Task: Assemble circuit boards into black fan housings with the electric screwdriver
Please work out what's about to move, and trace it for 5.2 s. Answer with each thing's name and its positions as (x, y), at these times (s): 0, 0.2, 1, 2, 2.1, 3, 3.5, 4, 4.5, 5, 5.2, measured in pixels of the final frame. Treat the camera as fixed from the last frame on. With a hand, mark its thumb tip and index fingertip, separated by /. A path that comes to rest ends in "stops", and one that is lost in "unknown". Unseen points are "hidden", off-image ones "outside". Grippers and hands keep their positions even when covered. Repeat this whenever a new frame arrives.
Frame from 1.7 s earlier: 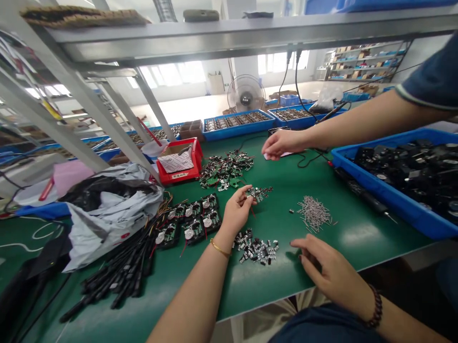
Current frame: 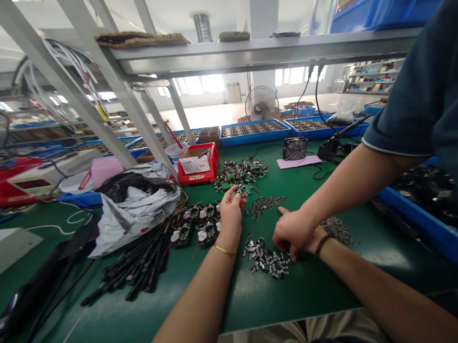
small green circuit board with red wire: (238, 191) (238, 192) (240, 193) (242, 194) (243, 193) (248, 192) (249, 189) (266, 203) (270, 206) (265, 205) (244, 194)
left hand: (241, 192)/(237, 185) (242, 192)/(239, 185) (243, 192)/(239, 186) (246, 193)/(243, 186) (249, 193)/(244, 186) (252, 194)/(249, 184) (253, 194)/(249, 184) (264, 207)/(265, 196) (269, 212)/(271, 200) (263, 202)/(262, 197) (247, 194)/(245, 188)

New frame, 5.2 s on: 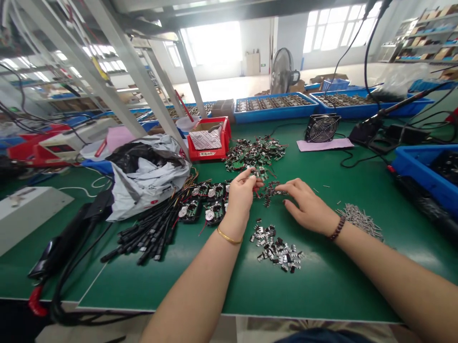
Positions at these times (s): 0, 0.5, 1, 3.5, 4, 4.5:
small green circuit board with red wire: (256, 175) (257, 177) (264, 177) hidden hidden (274, 182)
right hand: (285, 202)/(274, 190) (276, 215)/(274, 206) (282, 210)/(282, 209) unknown

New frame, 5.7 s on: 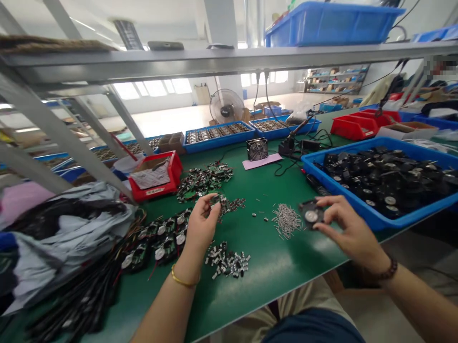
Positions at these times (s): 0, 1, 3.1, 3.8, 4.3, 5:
small green circuit board with red wire: (214, 201) (289, 270) hidden hidden hidden hidden
black fan housing with silver disc: (311, 213) (280, 272) (113, 303) (122, 295) stops
small green circuit board with red wire: hidden hidden hidden (226, 194) (248, 213) (248, 216)
left hand: (221, 205)/(218, 197) (291, 299)/(254, 251) (164, 259)/(171, 235) (238, 201)/(230, 186) (246, 217)/(245, 205) (247, 221)/(248, 207)
right hand: (316, 220)/(327, 224) (301, 278)/(288, 259) (283, 225)/(274, 216) (251, 200)/(246, 197) (249, 213)/(248, 209) (249, 213)/(247, 211)

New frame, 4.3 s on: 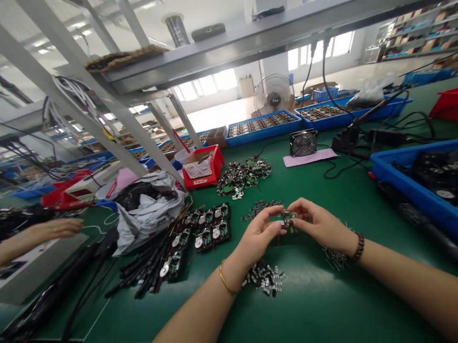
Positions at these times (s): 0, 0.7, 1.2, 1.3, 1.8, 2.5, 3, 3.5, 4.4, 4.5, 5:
small green circuit board with red wire: (288, 221) (287, 224) (246, 198) (247, 201) (273, 212) (276, 222) (283, 228) (284, 230) (275, 218) stops
left hand: (285, 226)/(285, 209) (286, 231)/(288, 213) (249, 202)/(249, 191) (250, 204)/(251, 192) (271, 216)/(270, 207) (273, 221)/(276, 214) (281, 228)/(285, 220) (282, 229)/(287, 221) (275, 216)/(276, 211) (273, 214)/(274, 210) (271, 213)/(272, 209)
right hand: (289, 221)/(288, 215) (289, 223)/(286, 218) (291, 221)/(283, 209) (288, 222)/(280, 210) (286, 218)/(284, 212) (294, 215)/(291, 217) (293, 224)/(292, 224) (288, 224)/(286, 223) (288, 219)/(275, 216) (288, 222)/(271, 213) (285, 225)/(269, 210)

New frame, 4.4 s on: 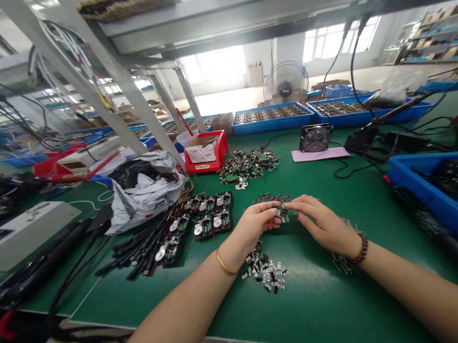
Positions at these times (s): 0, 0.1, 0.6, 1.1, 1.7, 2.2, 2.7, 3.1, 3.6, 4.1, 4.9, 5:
small green circuit board with red wire: (282, 212) (280, 210) (279, 210) (278, 211) (255, 193) (260, 194) (282, 206) (281, 208) (280, 208) (273, 210) (440, 307) outside
left hand: (282, 210)/(283, 205) (280, 207)/(280, 204) (277, 207)/(279, 202) (278, 206)/(277, 201) (258, 190)/(257, 185) (259, 192)/(260, 185) (279, 210)/(282, 196) (281, 211)/(286, 197) (281, 212)/(285, 198) (286, 215)/(283, 203) (391, 222)/(382, 213) outside
right hand: (296, 214)/(282, 210) (296, 217)/(278, 206) (292, 220)/(276, 203) (293, 223)/(276, 205) (284, 216)/(279, 213) (286, 230)/(281, 225) (291, 209)/(289, 207) (287, 210)/(284, 209) (286, 208)/(282, 209) (290, 216)/(277, 212) (457, 310)/(433, 293) outside

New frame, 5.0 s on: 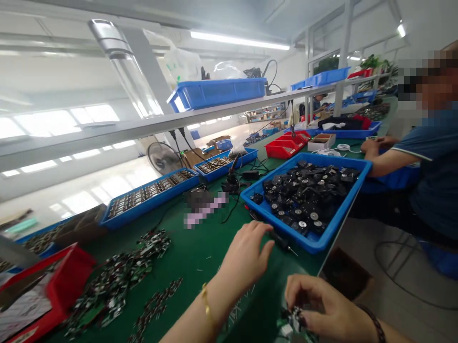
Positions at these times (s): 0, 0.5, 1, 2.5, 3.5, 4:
small green circuit board with red wire: (295, 322) (359, 339) outside outside outside outside
black fan housing with silver disc: hidden (304, 202) outside outside outside outside
left hand: (271, 240)/(273, 230) (307, 206)/(302, 201) outside outside outside outside
right hand: (298, 322)/(291, 313) (377, 338)/(359, 332) outside outside outside outside

